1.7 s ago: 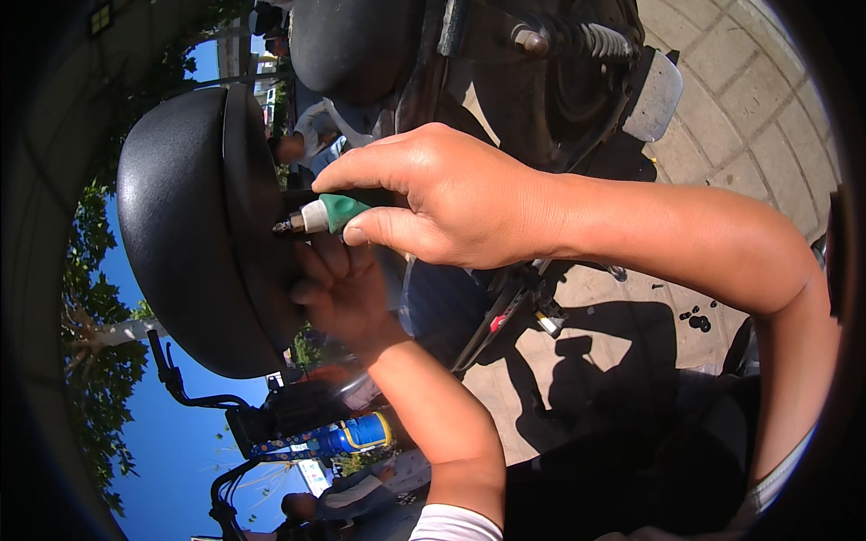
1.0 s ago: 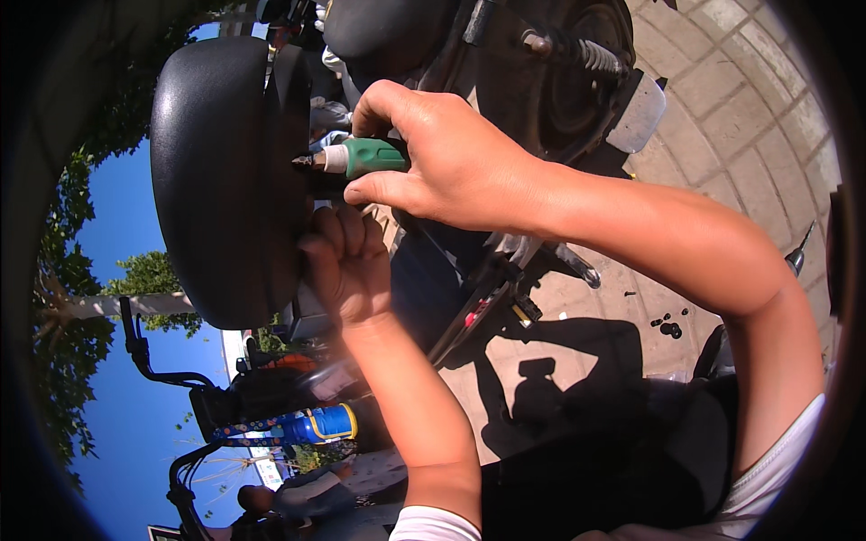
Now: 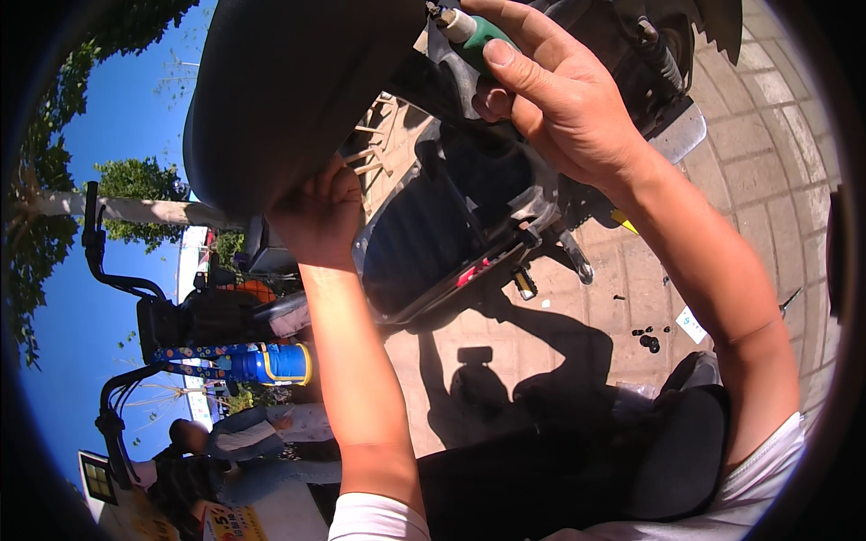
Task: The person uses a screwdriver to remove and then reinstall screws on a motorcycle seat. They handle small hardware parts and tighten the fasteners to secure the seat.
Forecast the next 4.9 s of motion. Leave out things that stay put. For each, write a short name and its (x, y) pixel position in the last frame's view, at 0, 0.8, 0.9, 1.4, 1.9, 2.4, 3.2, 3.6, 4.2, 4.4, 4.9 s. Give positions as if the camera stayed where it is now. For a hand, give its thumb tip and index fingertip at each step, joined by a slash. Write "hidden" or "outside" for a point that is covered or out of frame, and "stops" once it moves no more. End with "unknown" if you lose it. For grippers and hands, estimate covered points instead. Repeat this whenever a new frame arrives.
green-handled stubby screwdriver: (474, 34) (470, 45) (466, 53) (466, 49) (493, 194) (425, 230) (413, 240) (406, 187) (373, 181) (369, 184) hidden
left hand: (269, 167)/(290, 158) (262, 155)/(276, 158) (261, 159)/(275, 164) (268, 159)/(289, 153) (420, 275)/(421, 256) (368, 253)/(396, 251) (370, 232)/(395, 237) (326, 204)/(337, 179) (326, 193)/(284, 169) (329, 197)/(288, 171) (312, 186)/(268, 165)
right hand: (497, 36)/(463, 23) outside/(450, 24) (498, 8)/(452, 24) (501, 10)/(452, 21) (508, 155)/(489, 180) (421, 235)/(424, 220) (414, 255)/(406, 233) (409, 182)/(407, 168) (378, 162)/(361, 155) (372, 164)/(355, 159) (365, 153)/(335, 149)

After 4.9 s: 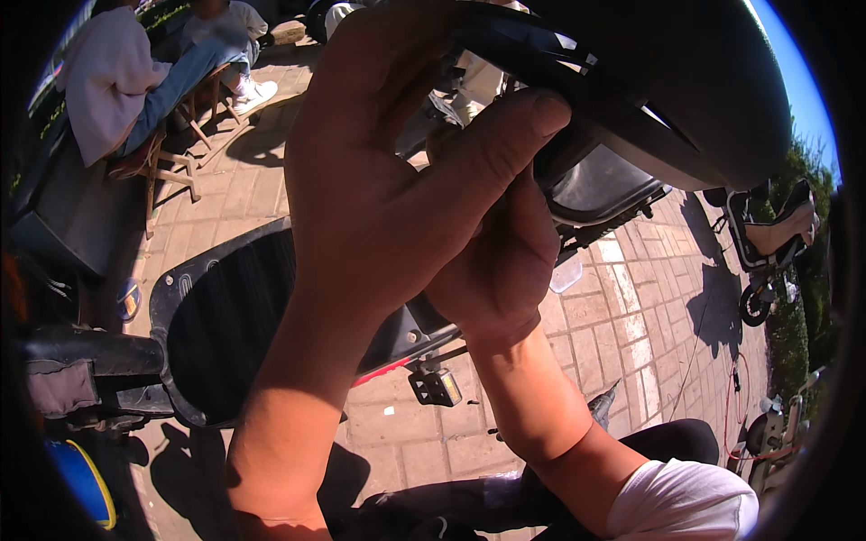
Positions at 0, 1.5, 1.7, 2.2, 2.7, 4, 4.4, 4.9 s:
green-handled stubby screwdriver: hidden (503, 118) (491, 122) (497, 125) (488, 119) hidden (464, 113) (463, 110)
left hand: (530, 130)/(481, 0) (555, 117)/outside (557, 114)/outside (562, 120)/outside (545, 106)/outside (309, 439)/(296, 433) (294, 439)/(286, 435) (282, 441)/(280, 438)
right hand: (526, 156)/(479, 107) (516, 136)/(499, 92) (489, 151)/(476, 106) (476, 160)/(470, 114) (509, 127)/(480, 90) unknown

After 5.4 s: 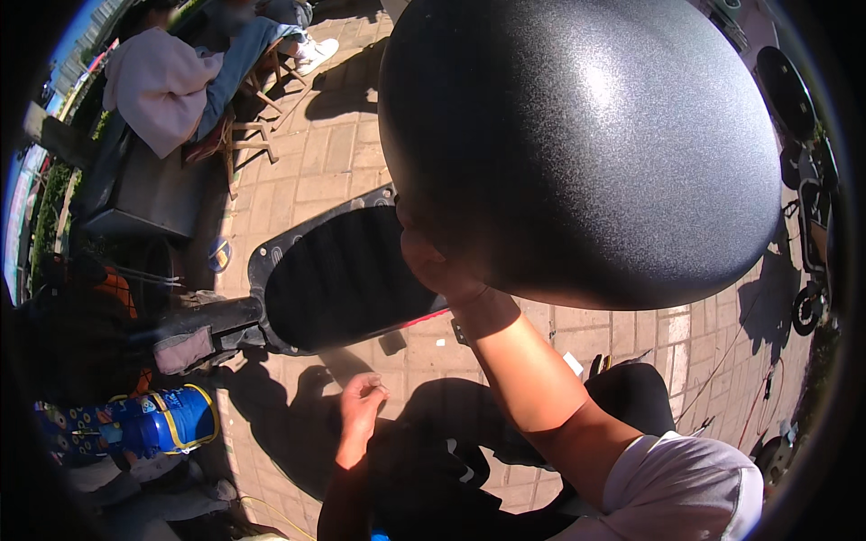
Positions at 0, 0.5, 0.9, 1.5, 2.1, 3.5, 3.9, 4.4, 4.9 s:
green-handled stubby screwdriver: (531, 355) (573, 508) hidden hidden outside (572, 97) (572, 100) (577, 101) (600, 95)
small metal screw: hidden hidden hidden outside outside hidden hidden hidden (610, 60)
left hand: (374, 390)/(370, 380) (341, 498)/(346, 440) unknown
right hand: (456, 178)/(418, 168) (565, 490)/(557, 480) unknown

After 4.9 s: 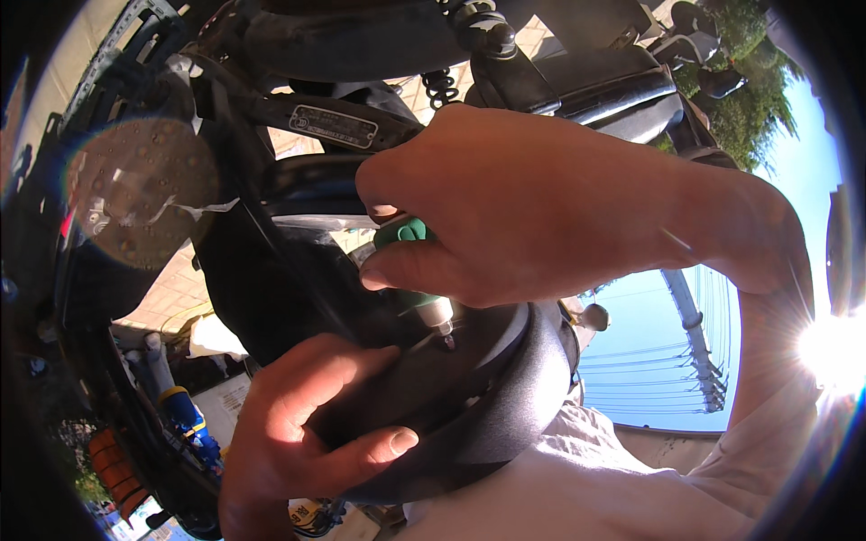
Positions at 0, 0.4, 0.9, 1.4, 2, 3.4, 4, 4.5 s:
green-handled stubby screwdriver: (415, 270) (408, 291) (421, 282) (421, 279) (425, 274) (422, 279) (413, 283) (410, 272)
left hand: (410, 444)/(382, 353) (390, 350)/(384, 322) (412, 253)/(402, 235) (400, 274)/(423, 234) (403, 257)/(427, 227) (414, 274)/(435, 234) (460, 479)/(398, 351) (446, 477)/(385, 369)
right hand: (400, 262)/(434, 235) (381, 251)/(426, 231) (373, 226)/(421, 217) (397, 235)/(409, 219) (388, 225)/(422, 210) (400, 238)/(405, 225) (384, 269)/(377, 219) (393, 289)/(369, 218)

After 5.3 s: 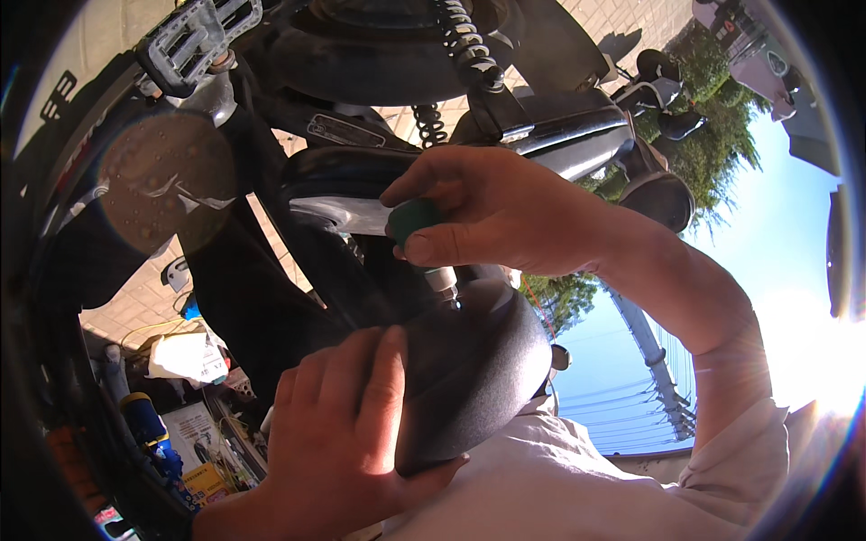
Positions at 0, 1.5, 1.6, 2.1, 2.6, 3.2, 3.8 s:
green-handled stubby screwdriver: (425, 239) (439, 235) (433, 239) (428, 246) (432, 248) (448, 236) (444, 241)
left hand: (444, 461)/(398, 334) (448, 459)/(400, 334) (450, 459)/(401, 335) (454, 460)/(399, 334) (452, 458)/(399, 335) (450, 456)/(401, 335) (415, 374)/(391, 324)
right hand: (415, 252)/(393, 202) (419, 251)/(403, 200) (414, 254)/(400, 201) (414, 241)/(391, 201) (405, 242)/(391, 222) (410, 250)/(404, 211) (420, 241)/(399, 206)

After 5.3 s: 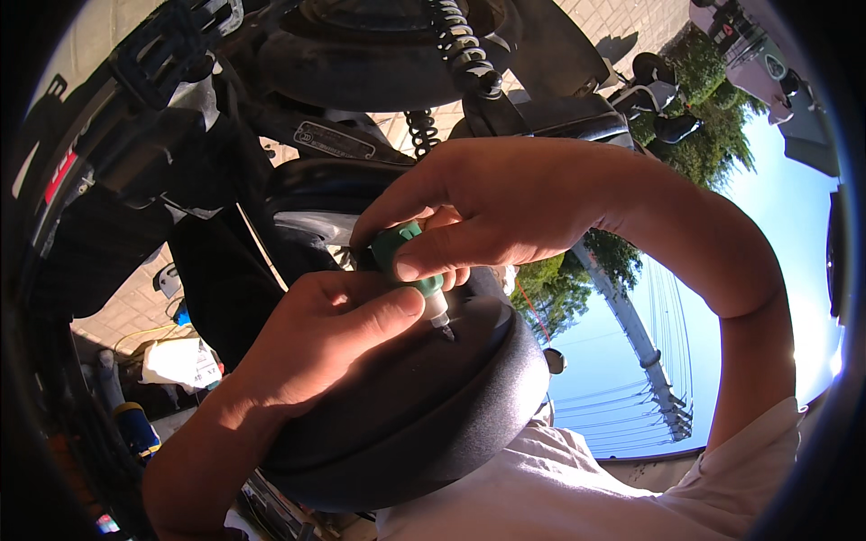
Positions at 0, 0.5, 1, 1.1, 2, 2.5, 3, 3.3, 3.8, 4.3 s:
green-handled stubby screwdriver: (417, 270) (425, 295) (420, 272) (424, 269) (422, 281) (408, 270) (398, 295) (380, 305) (379, 290) (366, 296)
small metal screw: (451, 337) (452, 340) (452, 336) (451, 333) (450, 339) (442, 336) (420, 337) (400, 341) (403, 347) (384, 336)
left hand: (420, 293)/(432, 296) (437, 277)/(413, 272) (443, 257)/(412, 232) (431, 257)/(413, 231) (409, 236)/(415, 243) (391, 247)/(407, 230) (427, 228)/(350, 268) (407, 233)/(323, 252) (370, 223)/(375, 239) (399, 227)/(356, 260)
right hand: (399, 270)/(380, 247) (385, 258)/(410, 237) (363, 217)/(444, 234) (384, 197)/(435, 221) (409, 228)/(419, 235) (495, 99)/(450, 103) (524, 116)/(537, 92) (534, 113)/(543, 99) (552, 122)/(571, 118) (549, 127)/(567, 118)

